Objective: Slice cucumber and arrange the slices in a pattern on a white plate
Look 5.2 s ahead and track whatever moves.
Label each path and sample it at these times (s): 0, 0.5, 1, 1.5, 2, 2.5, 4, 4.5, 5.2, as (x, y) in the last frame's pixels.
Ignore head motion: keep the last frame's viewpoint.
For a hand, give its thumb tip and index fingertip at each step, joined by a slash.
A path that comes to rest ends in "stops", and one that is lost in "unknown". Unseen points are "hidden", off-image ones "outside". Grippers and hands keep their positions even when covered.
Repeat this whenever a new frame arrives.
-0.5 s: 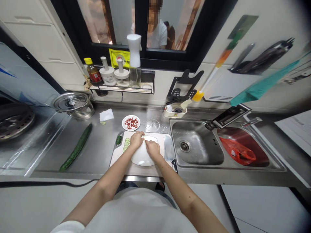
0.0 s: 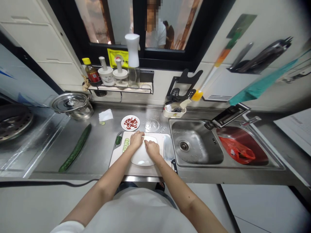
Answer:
thin cucumber slice: hidden hidden hidden hidden hidden hidden (124, 157) (122, 158) (132, 152)
left hand: (142, 137)/(144, 135) (143, 137)/(145, 137) (142, 138)/(144, 135) (142, 138)/(143, 135) (142, 137)/(143, 136) (143, 138)/(143, 137) (123, 146)/(123, 145) (124, 158)/(121, 156) (132, 151)/(130, 152)
right hand: (146, 143)/(146, 143) (146, 143)/(146, 142) (147, 143)/(146, 143) (145, 141)/(145, 141) (145, 143)/(145, 142) (145, 144)/(145, 142) (151, 148)/(150, 148) (148, 149)/(146, 146) (142, 150)/(141, 146)

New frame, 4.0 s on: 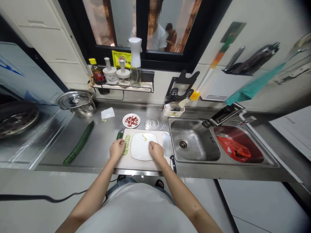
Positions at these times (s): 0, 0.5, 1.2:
thin cucumber slice: (125, 153) (123, 153) (133, 147)
left hand: (125, 142)/(124, 141) (125, 153)/(123, 151) (133, 146)/(131, 147)
right hand: (151, 144)/(150, 144) (148, 144)/(147, 142) (143, 145)/(142, 141)

